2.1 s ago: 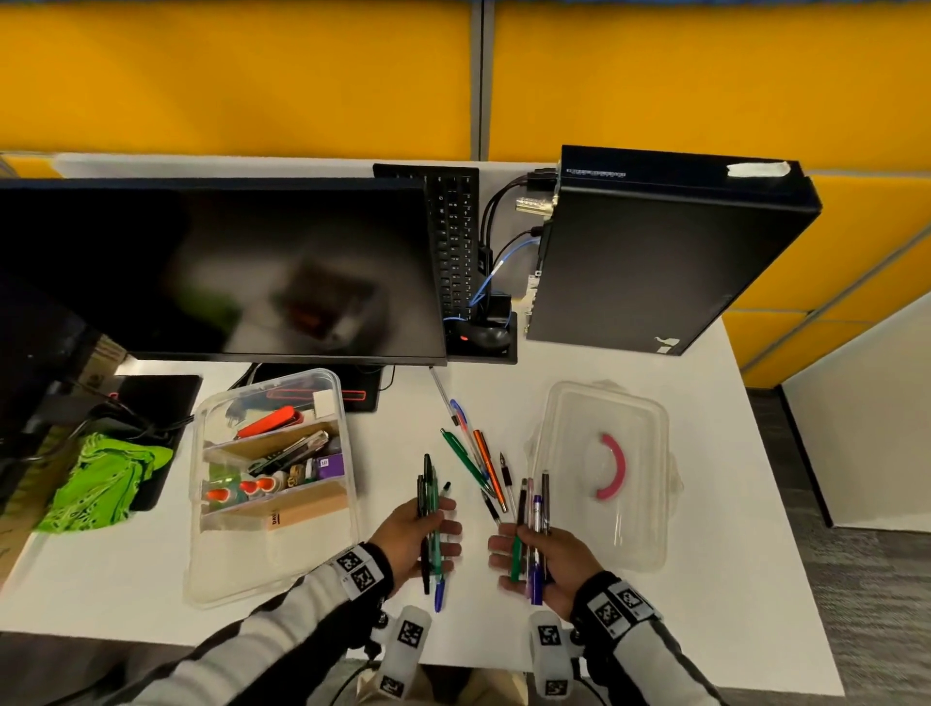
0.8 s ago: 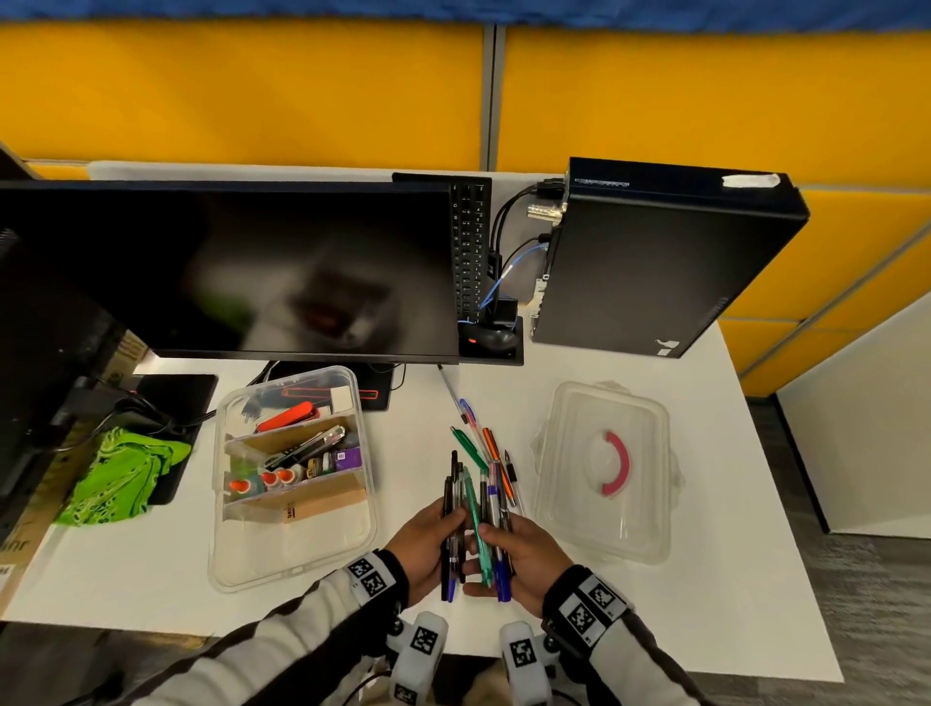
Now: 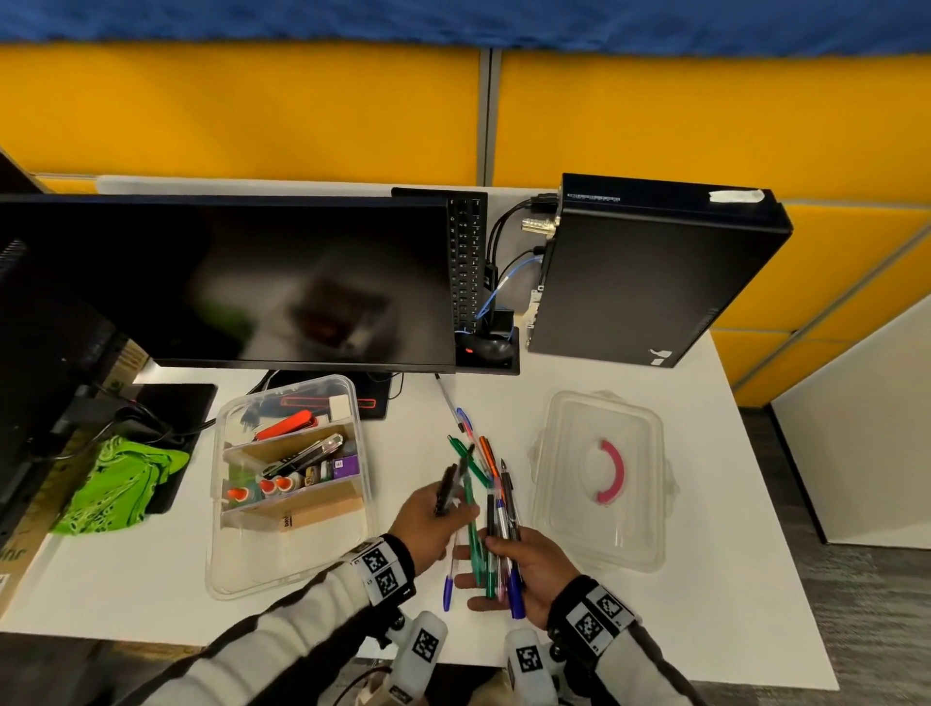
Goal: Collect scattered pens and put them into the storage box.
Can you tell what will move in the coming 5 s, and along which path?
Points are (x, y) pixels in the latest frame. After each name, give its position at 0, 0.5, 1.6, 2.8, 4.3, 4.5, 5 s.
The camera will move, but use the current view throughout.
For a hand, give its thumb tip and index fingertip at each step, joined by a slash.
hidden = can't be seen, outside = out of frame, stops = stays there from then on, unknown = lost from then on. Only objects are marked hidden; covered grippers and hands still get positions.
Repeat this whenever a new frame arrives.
bunch of assorted pens: (498, 544) (513, 544) (530, 531) (514, 529) (588, 557) (596, 561) (570, 547)
small bunch of mostly black pens: (452, 485) (485, 525) (436, 483) hidden hidden hidden hidden
white pen with black end: hidden hidden hidden hidden (515, 542) (495, 562) (522, 533)
left hand: (476, 503)/(468, 506) (484, 553)/(490, 557) (467, 505)/(458, 505) (477, 488)/(499, 456) (518, 542)/(519, 534) (505, 550)/(496, 544) (522, 529)/(528, 525)
right hand: (482, 541)/(470, 541) (490, 525)/(478, 525) (498, 527)/(500, 535) (485, 515)/(485, 519) (557, 551)/(560, 564) (565, 555)/(567, 567) (539, 547)/(540, 553)

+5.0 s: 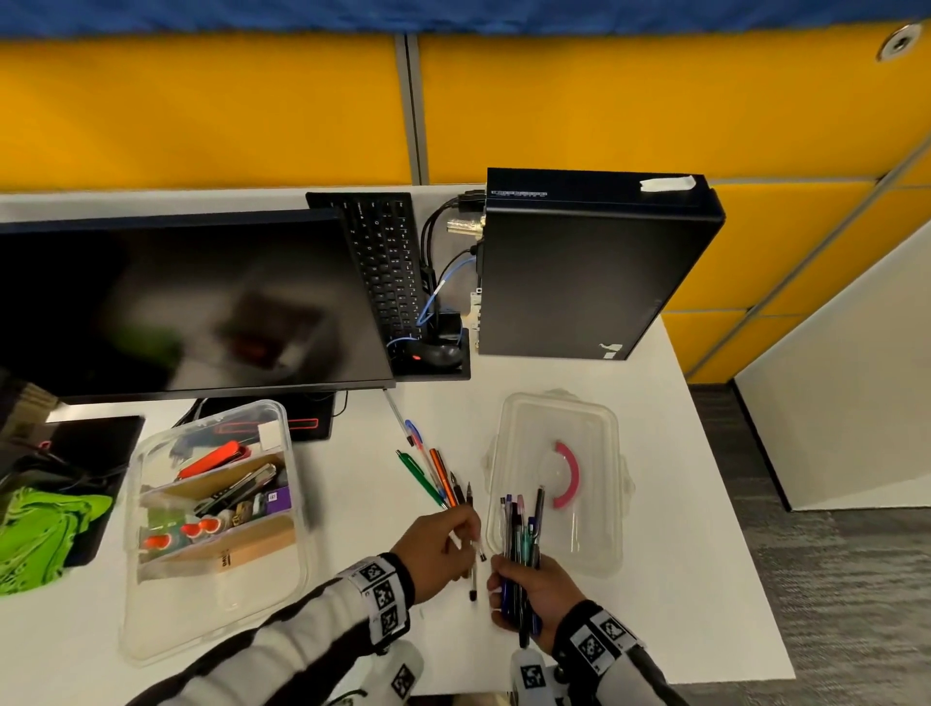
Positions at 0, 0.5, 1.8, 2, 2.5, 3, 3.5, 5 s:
bunch of assorted pens: (521, 563) (524, 562) (532, 557) (525, 557) (540, 554) (523, 539) (531, 538) (525, 525)
clear pen with black grip: (464, 509) (464, 509) (510, 552) (503, 552) hidden hidden hidden hidden
orange pen: (444, 480) (444, 480) (444, 480) (444, 480) (471, 484) (494, 534) (508, 543) (525, 511)
green pen: (420, 477) (420, 477) (420, 477) (420, 477) (420, 477) (420, 477) (413, 486) (519, 501)
left hand: (468, 551)/(473, 547) (474, 566)/(506, 556) (484, 551)/(496, 548) (489, 542)/(500, 533) (467, 512)/(451, 525) (496, 559)/(470, 569) (415, 516)/(401, 514) (412, 427)/(389, 434)
right hand: (489, 566)/(491, 571) (498, 544)/(487, 552) (509, 535)/(496, 555) (487, 562)/(490, 566) (511, 545)/(509, 543) (489, 526)/(487, 529) (490, 542)/(499, 530) (493, 514)/(501, 511)

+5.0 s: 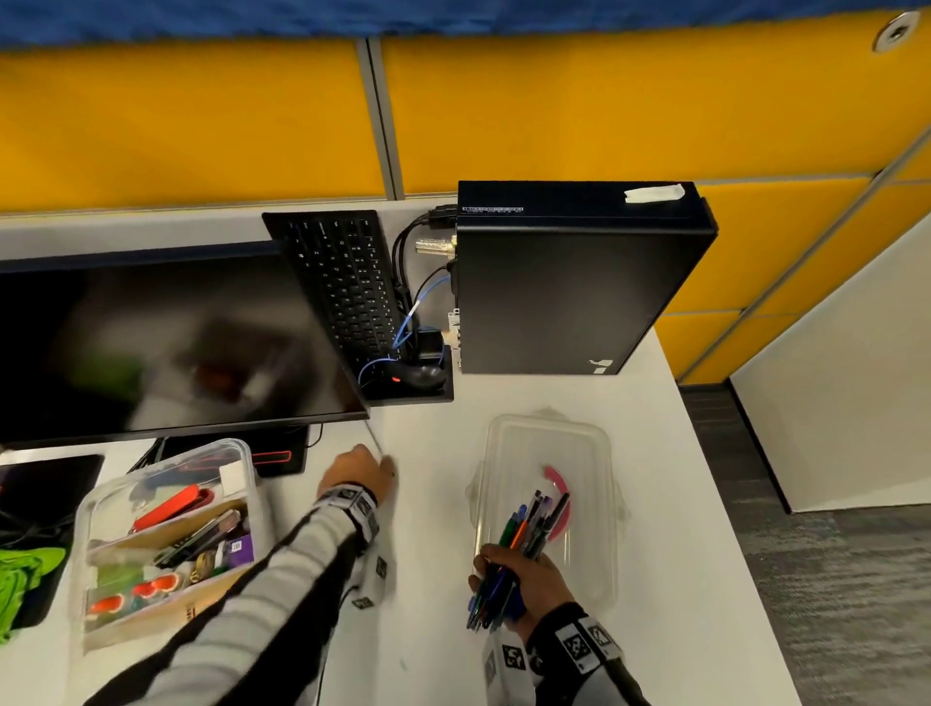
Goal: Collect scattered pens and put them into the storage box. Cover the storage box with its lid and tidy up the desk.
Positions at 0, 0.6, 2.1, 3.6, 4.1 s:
clear storage box: (169, 571) (169, 571) (191, 577) (397, 562) (400, 562)
clear lid with pink handle: (548, 507) (548, 507) (548, 507) (562, 504) (600, 543)
bunch of assorted pens: (514, 562) (499, 550) (220, 634) (336, 577) (336, 577)
orange pen: (512, 550) (492, 541) hidden hidden hidden
green pen: (505, 542) (475, 545) hidden hidden hidden
thin white pen: (375, 443) (419, 537) hidden hidden hidden
left hand: (391, 458)/(367, 464) (404, 568)/(384, 587) (75, 656)/(68, 674) (318, 503)/(352, 476) (333, 491)/(361, 472)
right hand: (478, 556)/(487, 551) (461, 554)/(467, 546) (225, 643)/(213, 615) (565, 520)/(581, 515) (635, 526)/(630, 525)

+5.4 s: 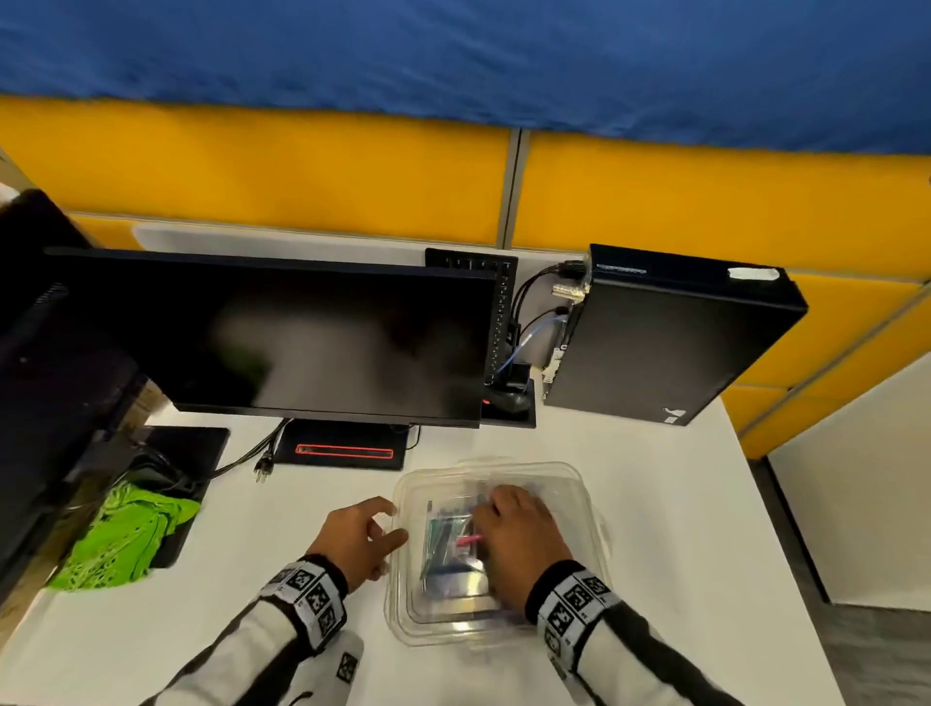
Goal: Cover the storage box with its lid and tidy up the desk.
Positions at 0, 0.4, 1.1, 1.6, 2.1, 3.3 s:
clear storage box: (492, 560) (492, 566) (478, 560) (466, 570) (475, 569) (473, 536)
clear lid with pink handle: (495, 549) (493, 555) (480, 549) (469, 559) (476, 558) (473, 526)
bunch of assorted pens: (441, 550) (441, 555) (426, 536) hidden hidden hidden
left hand: (402, 533)/(396, 519) (401, 523)/(405, 497) (398, 486)/(394, 475) (454, 630)/(429, 670) (411, 548)/(402, 576) (381, 525)/(367, 520)
right hand: (495, 559)/(481, 518) (576, 543)/(592, 501) (570, 556)/(587, 524) (509, 503)/(505, 471) (529, 599)/(542, 553) (556, 488)/(580, 489)

